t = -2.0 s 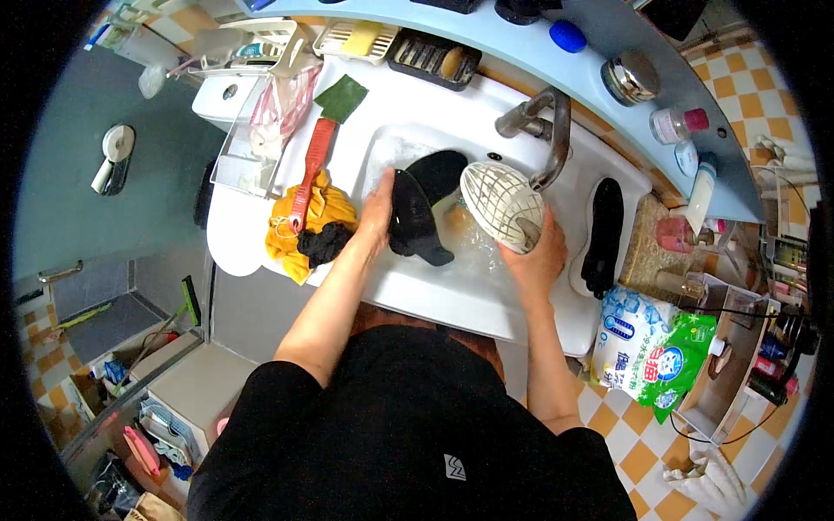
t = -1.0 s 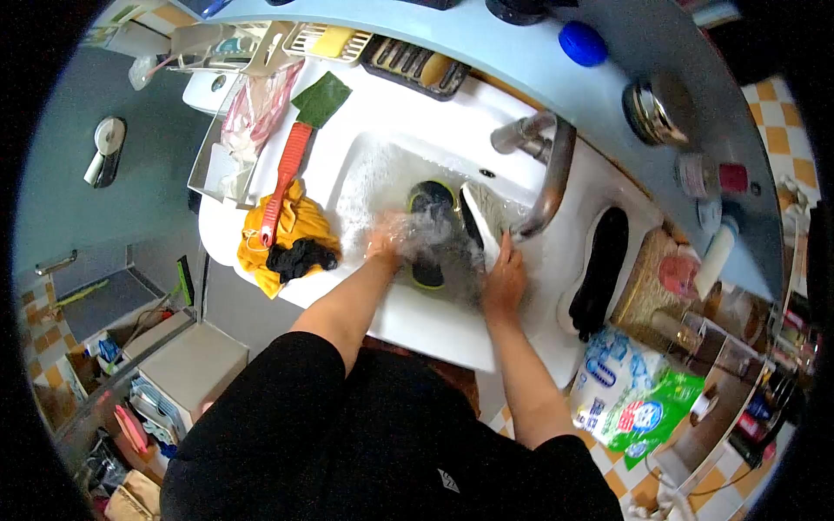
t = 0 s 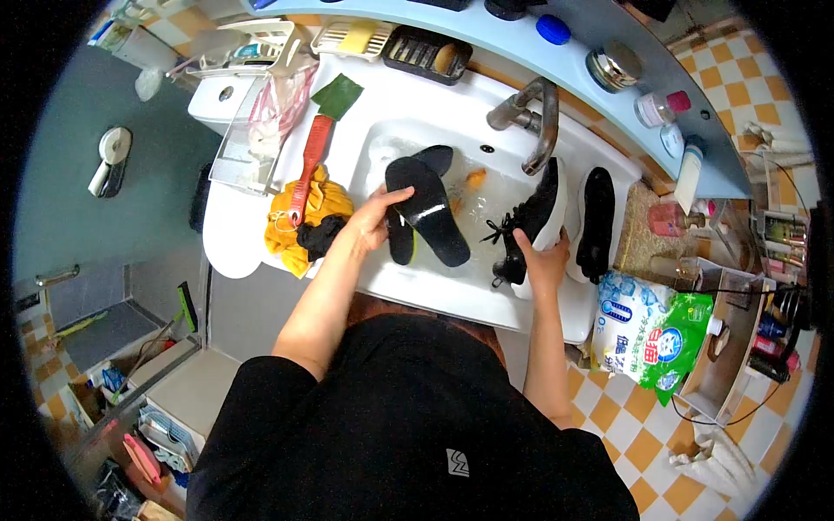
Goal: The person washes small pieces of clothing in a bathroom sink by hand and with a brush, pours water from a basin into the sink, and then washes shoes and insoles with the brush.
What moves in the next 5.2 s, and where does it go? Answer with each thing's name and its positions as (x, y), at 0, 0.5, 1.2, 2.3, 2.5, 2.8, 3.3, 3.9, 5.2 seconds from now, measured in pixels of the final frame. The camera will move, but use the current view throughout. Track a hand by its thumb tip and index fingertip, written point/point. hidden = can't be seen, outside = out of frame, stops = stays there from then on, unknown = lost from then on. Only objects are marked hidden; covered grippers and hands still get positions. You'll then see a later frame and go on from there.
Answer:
black sneaker with white sole: (534, 224) (517, 230) (490, 209) (487, 211) (495, 203) (504, 223) (492, 231) (505, 218) (485, 213)
pair of black and green insoles: (422, 206) (419, 217) (399, 230) (418, 159) (383, 144) (367, 148) (351, 121) stops
red-handled scrub brush: (311, 165) (311, 165) (311, 165) (311, 165) (311, 165) (311, 165) (311, 165) (312, 154) (419, 188)
left hand: (413, 189)/(417, 183) (418, 199)/(406, 189) (401, 222)/(401, 206) (392, 163)/(381, 154) (365, 147)/(361, 149) (337, 123)/(338, 129) (347, 110)/(345, 99) (309, 180)/(300, 166) (412, 210)/(408, 206)
right hand: (516, 233)/(564, 231) (504, 238)/(536, 230) (493, 235)/(507, 209) (501, 242)/(538, 208) (500, 242)/(538, 205) (498, 231)/(513, 224) (507, 227)/(486, 222) (508, 232)/(532, 213) (493, 228)/(506, 211)

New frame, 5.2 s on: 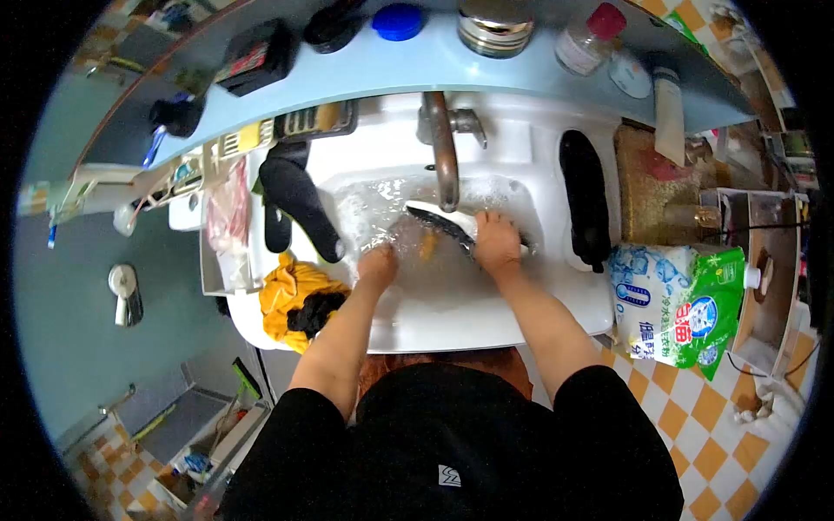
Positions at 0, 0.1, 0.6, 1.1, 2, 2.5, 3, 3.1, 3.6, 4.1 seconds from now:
red-handled scrub brush: (386, 231) (394, 230) (392, 281) (402, 241) (397, 265) (220, 345) (164, 366) (160, 363) (154, 338) (111, 302)
left hand: (391, 252)/(387, 248) (383, 251)/(379, 246) (372, 302)/(388, 273) (342, 334)/(343, 323) (226, 378)/(224, 368) (157, 399)/(169, 381) (120, 389)/(125, 385) (115, 386)/(122, 384) (92, 318)/(98, 318) (73, 300)/(78, 299)
right hand: (475, 241)/(483, 219) (473, 245)/(485, 218) (429, 289)/(415, 248) (421, 281)/(428, 272) (388, 299)/(401, 288) (223, 387)/(217, 381) (168, 376)/(165, 369) (163, 372)/(161, 363) (159, 355)/(162, 343) (169, 334)/(166, 307)

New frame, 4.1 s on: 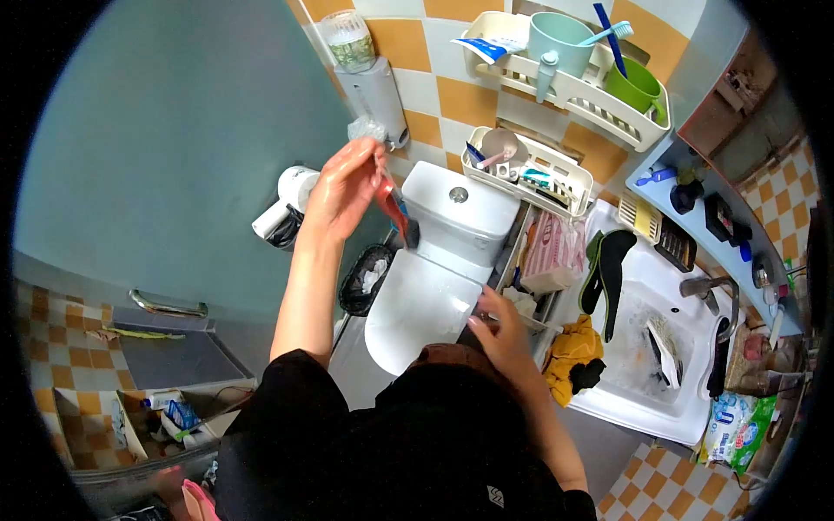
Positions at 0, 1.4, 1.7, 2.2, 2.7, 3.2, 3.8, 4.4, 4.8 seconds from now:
black sneaker with white sole: (663, 352) (663, 352) (663, 352) (659, 345) (663, 361) (649, 356) (641, 354) (661, 343) (669, 347)
red-handled scrub brush: (395, 212) (407, 123) (423, 119) stops
left hand: (364, 140)/(374, 152) (393, 78)/(389, 64) (395, 149)/(383, 136) (566, 339)/(556, 321) (666, 368)/(666, 348) (647, 369)/(650, 349) (644, 353)/(645, 344) (640, 352)/(640, 343) (653, 346)/(660, 359)
right hand: (471, 322)/(488, 290) (561, 389)/(561, 382) (610, 405)/(617, 396) (661, 373)/(685, 355) (682, 367)/(662, 373) (671, 356)/(657, 365) (682, 358)/(682, 355) (682, 370)/(690, 337) (681, 378)/(693, 338)

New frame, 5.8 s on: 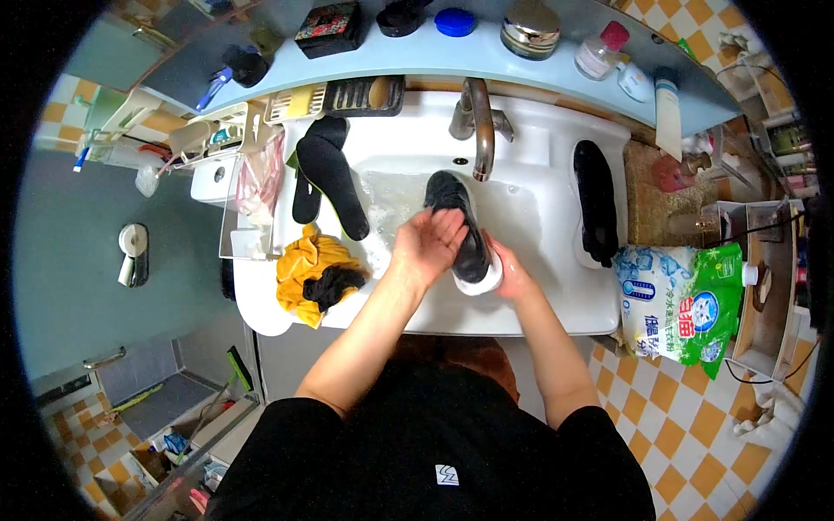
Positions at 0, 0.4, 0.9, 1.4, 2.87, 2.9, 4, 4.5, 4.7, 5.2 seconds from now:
black sneaker with white sole: (463, 232) (433, 228) (397, 231) (408, 253) (331, 152) stops
black sneaker with white sole: (596, 203) (596, 203) (596, 203) (596, 203) (593, 196) (595, 196) (422, 233) (458, 271) (473, 256) (479, 226)
left hand: (428, 210)/(444, 210) (361, 225)/(387, 232) (380, 204)/(405, 199) (402, 191)/(431, 201) (302, 162)/(306, 148) (303, 159)/(306, 146) (426, 263)/(428, 247) (428, 269)/(450, 233) (440, 244)/(426, 212) (469, 256)/(471, 213)
right hand: (486, 234)/(465, 235) (446, 240)/(439, 234) (436, 257)/(435, 200) (445, 265)/(427, 226) (579, 225)/(598, 211) (582, 228)/(601, 214) (499, 226)/(492, 230) (489, 231)/(481, 238) (501, 216)/(499, 217) (499, 250)/(501, 241)

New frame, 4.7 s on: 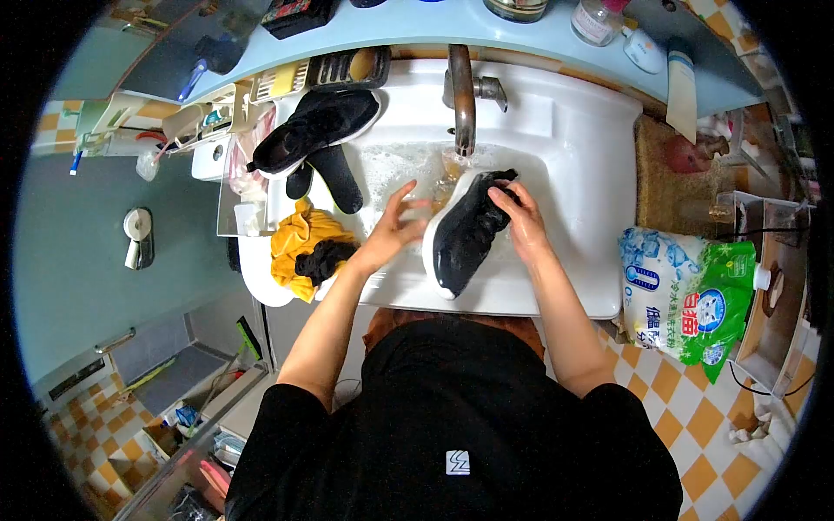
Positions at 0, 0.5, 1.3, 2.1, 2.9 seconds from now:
black sneaker with white sole: (468, 231) (484, 187) (474, 188) (485, 193) (487, 192)
left hand: (427, 220)/(416, 186) (464, 230)/(466, 186) (441, 237)/(439, 185) (448, 238)/(462, 202) (440, 234)/(440, 192)
right hand: (493, 192)/(492, 192) (498, 223)/(502, 214) (552, 201)/(544, 197) (503, 184)/(520, 174) (535, 225)/(527, 220)

